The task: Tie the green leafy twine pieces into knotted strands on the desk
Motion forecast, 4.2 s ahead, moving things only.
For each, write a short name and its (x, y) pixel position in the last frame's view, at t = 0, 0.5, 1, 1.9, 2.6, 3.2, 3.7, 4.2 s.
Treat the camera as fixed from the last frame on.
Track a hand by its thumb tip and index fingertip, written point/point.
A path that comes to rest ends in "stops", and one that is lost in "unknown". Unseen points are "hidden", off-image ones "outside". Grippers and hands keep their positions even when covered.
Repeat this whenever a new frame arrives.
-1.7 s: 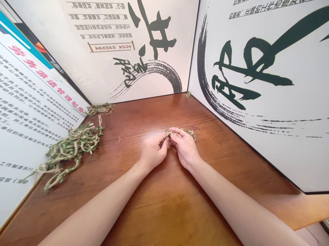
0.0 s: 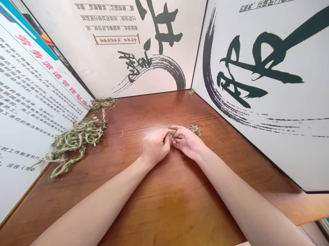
green leafy twine strand: (173, 133) (173, 133) (171, 132) (170, 131) (166, 127) (165, 127) (162, 129) (166, 124)
left hand: (168, 135)/(170, 139) (168, 135)/(170, 138) (166, 131)/(165, 139) (165, 130)/(166, 136) (158, 126)/(160, 131) (157, 125)/(160, 131) (150, 124)/(154, 128) (155, 124)/(158, 128)
right hand: (175, 136)/(172, 127) (175, 137)/(171, 128) (174, 138)/(172, 128) (175, 133)/(175, 124) (175, 131)/(177, 124) (178, 130)/(180, 123) (179, 136)/(176, 130) (184, 125)/(186, 123)

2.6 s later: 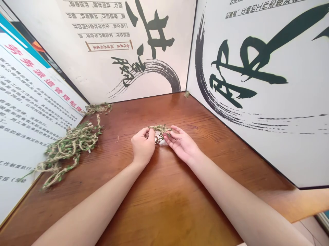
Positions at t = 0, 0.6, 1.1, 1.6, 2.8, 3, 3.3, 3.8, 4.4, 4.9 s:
green leafy twine strand: (160, 131) (160, 131) (157, 132) (161, 128) (170, 121) (167, 124) (165, 127) (171, 128) (175, 128) (178, 128)
left hand: (152, 130)/(155, 135) (152, 129)/(155, 135) (145, 129)/(149, 132) (149, 128)/(152, 132) (140, 127)/(144, 132) (145, 128)/(146, 134) (150, 127)/(152, 133) (168, 135)/(167, 140) (169, 137)/(168, 144) (169, 140)/(167, 146)
right hand: (169, 134)/(172, 127) (172, 133)/(174, 126) (174, 139)/(171, 134) (178, 128)/(180, 126) (192, 120)/(190, 115) (190, 121)/(190, 117) (168, 129)/(166, 134) (170, 126)/(169, 128) (177, 122)/(178, 127) (181, 121)/(181, 126)

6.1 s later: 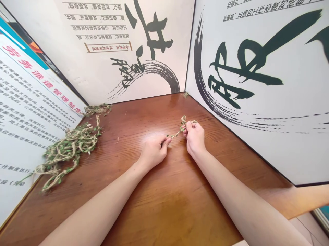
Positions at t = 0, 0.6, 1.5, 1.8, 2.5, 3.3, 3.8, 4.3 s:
green leafy twine strand: (183, 125) (169, 129) (166, 129) (163, 129) (163, 131) (164, 128) (160, 131) (165, 129)
left hand: (169, 140)/(168, 146) (163, 136)/(160, 125) (160, 135)/(159, 135) (154, 131)/(154, 132) (159, 132)/(158, 130) (154, 128)/(154, 129) (158, 130)/(159, 131) (165, 135)/(167, 137)
right hand: (187, 122)/(187, 125) (176, 124)/(177, 128) (171, 133)/(173, 119) (167, 133)/(167, 128) (166, 134)/(165, 138) (172, 131)/(171, 134) (162, 138)/(158, 137) (165, 136)/(163, 133)

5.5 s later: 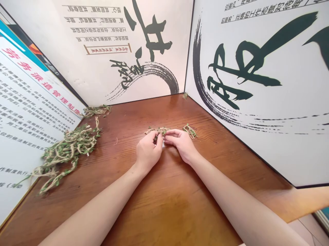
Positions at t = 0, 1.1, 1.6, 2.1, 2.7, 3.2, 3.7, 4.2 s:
green leafy twine strand: (164, 131) (168, 133) (171, 134) (171, 136) (168, 134) (167, 133) (163, 134) (161, 133)
right hand: (163, 138)/(164, 135) (168, 134)/(170, 128) (171, 137)/(174, 131) (172, 141)/(172, 130) (171, 143)/(168, 132) (171, 138)/(168, 130) (167, 139)/(166, 138) (165, 135)/(169, 139)

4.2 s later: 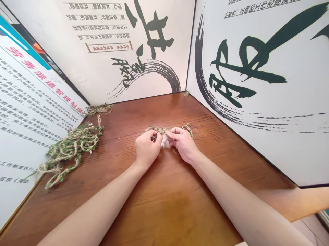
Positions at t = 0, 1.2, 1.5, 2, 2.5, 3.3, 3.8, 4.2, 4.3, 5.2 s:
green leafy twine strand: (162, 131) (165, 133) (166, 133) (163, 131) (159, 132) (159, 131) (170, 124) (170, 125) (169, 125) (174, 128)
left hand: (159, 134)/(161, 136) (157, 133)/(160, 136) (157, 133)/(159, 135) (153, 132)/(155, 134) (149, 130)/(151, 133) (145, 129)/(148, 132) (148, 128)/(151, 131) (159, 129)/(159, 131) (161, 130)/(162, 131) (170, 138)/(171, 140)
right hand: (166, 133)/(171, 137) (173, 131)/(173, 124) (174, 133)/(177, 120) (172, 137)/(170, 127) (176, 137)/(171, 132) (173, 134)/(181, 139) (189, 124)/(192, 115) (166, 127)/(164, 130) (168, 127)/(166, 129) (179, 120)/(177, 124)

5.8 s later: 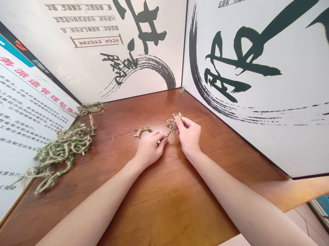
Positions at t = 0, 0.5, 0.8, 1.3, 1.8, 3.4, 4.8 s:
green leafy twine strand: (170, 126) (171, 127) (171, 127) (172, 127) (167, 125) (156, 132) (160, 130)
left hand: (166, 139)/(166, 142) (166, 140)/(164, 145) (165, 140)/(164, 145) (165, 141)/(163, 145) (158, 136)/(155, 129) (142, 125)/(146, 132) (158, 136)/(160, 134)
right hand: (175, 116)/(172, 121) (176, 116)/(174, 123) (177, 116)/(175, 122) (179, 116)/(177, 120) (175, 118)/(178, 120) (162, 137)/(159, 137) (162, 136)/(159, 136)

